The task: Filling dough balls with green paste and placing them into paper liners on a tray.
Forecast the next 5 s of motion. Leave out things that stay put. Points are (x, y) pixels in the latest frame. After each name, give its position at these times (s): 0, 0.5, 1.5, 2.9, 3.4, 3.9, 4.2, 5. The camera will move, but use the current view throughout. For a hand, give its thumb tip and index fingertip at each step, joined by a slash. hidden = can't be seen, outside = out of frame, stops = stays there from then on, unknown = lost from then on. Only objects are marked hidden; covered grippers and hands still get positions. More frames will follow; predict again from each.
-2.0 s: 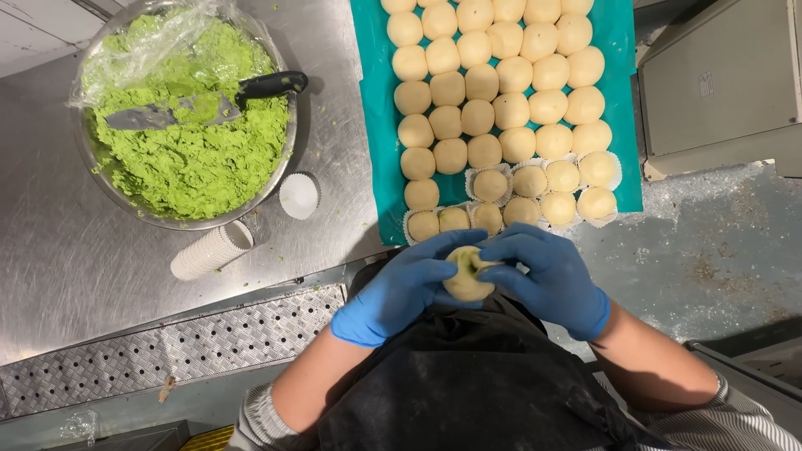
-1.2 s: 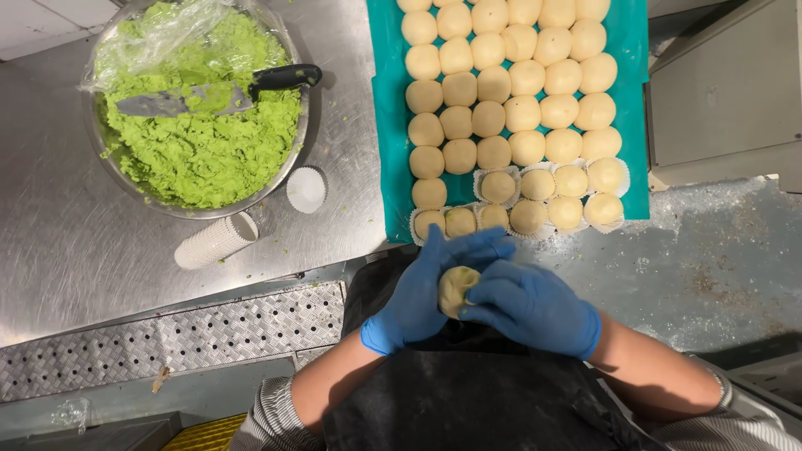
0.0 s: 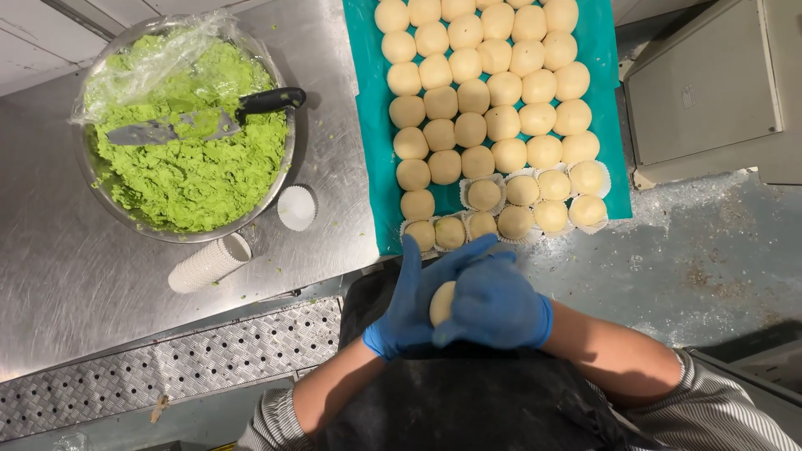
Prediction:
dough ball with green filling: (445, 304) (454, 299) (454, 304) (459, 290) (459, 316) (463, 308) (466, 284) (437, 283)
left hand: (422, 250)/(497, 242) (431, 259)/(487, 247) (410, 250)/(480, 239) (470, 299)/(469, 228) (476, 342)/(491, 268) (477, 310)/(487, 258) (452, 279)/(458, 217) (314, 246)/(434, 197)
right hand: (442, 343)/(460, 316) (454, 334)/(474, 305) (452, 330)/(470, 308) (495, 275)/(464, 239) (490, 300)/(449, 265) (459, 291)/(453, 250) (491, 296)/(472, 235) (396, 324)/(398, 273)

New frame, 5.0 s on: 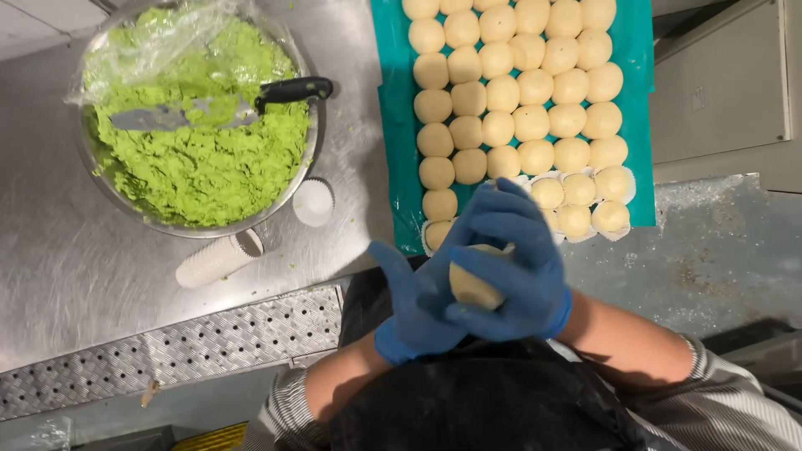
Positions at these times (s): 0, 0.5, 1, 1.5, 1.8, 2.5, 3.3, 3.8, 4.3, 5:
dough ball with green filling: hidden (502, 248) (503, 247) (539, 238) (574, 230) (525, 189) (491, 178) (527, 174) stops
white paper liner: (313, 202) (325, 193) (389, 198) (478, 242) (484, 217) (501, 200) (487, 179) (529, 175) stops
pale dough ball: (439, 204) (439, 204) (439, 204) (439, 204) (439, 204) (439, 204) (447, 187) (455, 192) (445, 199) (440, 232)
left hand: (355, 233)/(483, 183) (346, 225)/(325, 200) (387, 233)/(394, 226) (469, 233)/(478, 203) (479, 213)/(490, 193) (468, 193)/(473, 175) (449, 197)/(439, 175) (459, 201)/(443, 188) (446, 211)/(439, 190) (433, 259)/(431, 234)
right hand: (434, 318)/(443, 266) (520, 237)/(506, 233) (499, 231)/(482, 233) (489, 244)/(492, 237) (528, 227)/(490, 215) (497, 207)/(509, 163) (477, 202)/(466, 181) (542, 216)/(549, 193) (586, 229)/(596, 207) (442, 234)/(430, 208)

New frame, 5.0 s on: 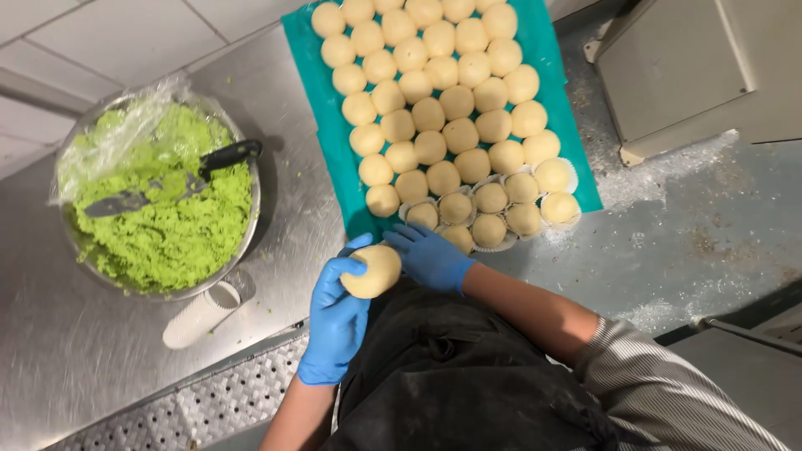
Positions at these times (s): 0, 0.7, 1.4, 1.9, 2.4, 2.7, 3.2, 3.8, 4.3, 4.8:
pale dough ball: (371, 271) (424, 265) (482, 249) (485, 257) (489, 263) (498, 271) (511, 267) (524, 286) (499, 290) (383, 324)
left hand: (373, 296)/(363, 274) (436, 296)/(394, 217) (431, 247)/(449, 223) (440, 255)/(451, 230) (454, 261)/(463, 236) (454, 269)/(464, 248) (480, 272)/(486, 247) (483, 281)/(489, 268) (480, 298)/(482, 279) (390, 335)/(376, 299)
right hand: (404, 268)/(387, 245) (441, 269)/(434, 246) (471, 262)/(498, 217) (478, 264)/(487, 229) (484, 263)/(481, 240) (480, 283)/(489, 243) (500, 275)/(501, 249) (510, 290)/(513, 256) (499, 297)/(495, 266) (432, 312)/(415, 290)

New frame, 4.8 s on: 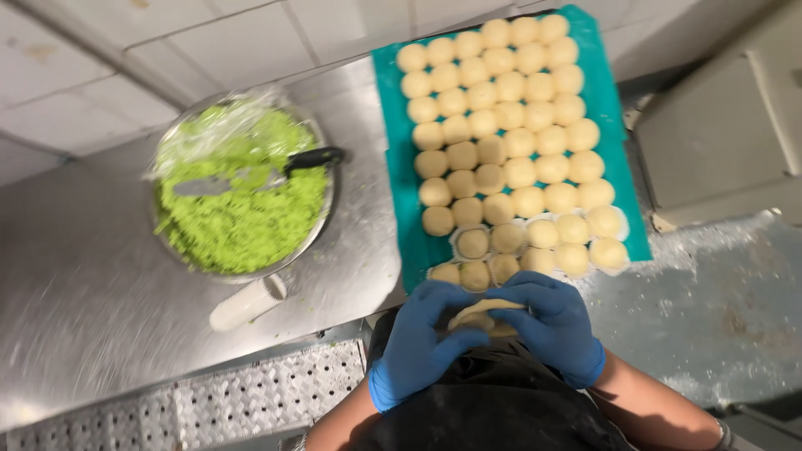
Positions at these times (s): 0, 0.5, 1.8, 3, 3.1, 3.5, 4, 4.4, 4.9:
pale dough ball: (484, 314) (310, 330) (162, 274) (150, 306) (151, 306) (160, 291) (172, 292) (193, 295) (212, 293)
lump of green paste: hidden hidden (176, 252) (155, 306) (156, 305) (162, 290) (181, 291) (203, 294) (214, 293)
left hand: (478, 330)/(468, 294) (306, 350)/(310, 289) (121, 280)/(165, 252) (103, 319)/(151, 288) (104, 319)/(153, 287) (119, 298)/(160, 271) (159, 287)/(195, 266) (191, 292)/(217, 271) (206, 293)/(228, 269)
right hand: (503, 320)/(492, 296) (329, 329)/(318, 302) (180, 260)/(167, 234) (239, 244)/(220, 240) (238, 239)/(219, 236) (204, 234)/(207, 225) (207, 283)/(182, 274) (214, 300)/(206, 288) (236, 280)/(239, 267)

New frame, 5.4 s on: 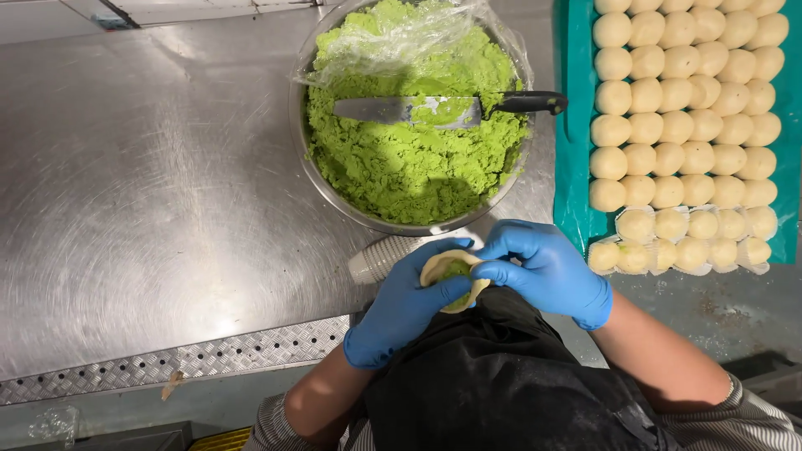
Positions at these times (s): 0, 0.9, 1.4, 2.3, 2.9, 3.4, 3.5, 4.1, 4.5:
pale dough ball: (454, 279) (550, 290) (649, 273) (716, 292) (724, 309) (716, 301) (726, 305) (724, 300) (739, 323)
lump of green paste: (456, 281) (550, 292) (650, 275) (716, 292) (722, 305) (721, 302) (721, 301) (720, 297) hidden
left hand: (465, 282)/(472, 253) (559, 264)/(568, 262) (674, 281)/(660, 244) (745, 302)/(742, 257) (745, 307)/(745, 269) (735, 302)/(739, 271) (737, 307)/(739, 277) (737, 307)/(748, 272) (741, 328)/(754, 290)
right hand: (477, 280)/(479, 262) (574, 288)/(571, 271) (679, 281)/(675, 268) (730, 297)/(731, 278) (724, 315)/(737, 301) (720, 317)/(741, 301) (729, 331)/(753, 313) (723, 313)/(746, 295) (725, 349)/(740, 327)

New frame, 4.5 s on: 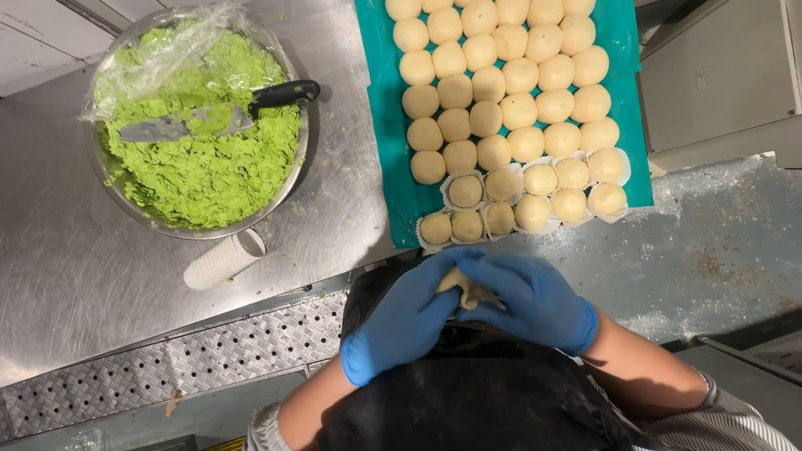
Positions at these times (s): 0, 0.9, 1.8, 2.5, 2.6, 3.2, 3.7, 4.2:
pale dough ball: (465, 288) (456, 284) (449, 291) (441, 300) (441, 312) (447, 299) (441, 292) (456, 296)
left hand: (453, 294)/(477, 251) (457, 281)/(478, 257) (458, 278)/(466, 219) (381, 264)/(469, 219) (389, 262)/(484, 231) (391, 258)/(475, 225) (442, 277)/(469, 226) (442, 257)/(477, 241)
right hand: (469, 316)/(465, 293) (467, 301)/(462, 266) (463, 291)/(469, 278) (446, 316)/(459, 300) (444, 357)/(454, 321) (451, 331)/(462, 302) (444, 316)/(458, 288) (460, 326)/(475, 300)

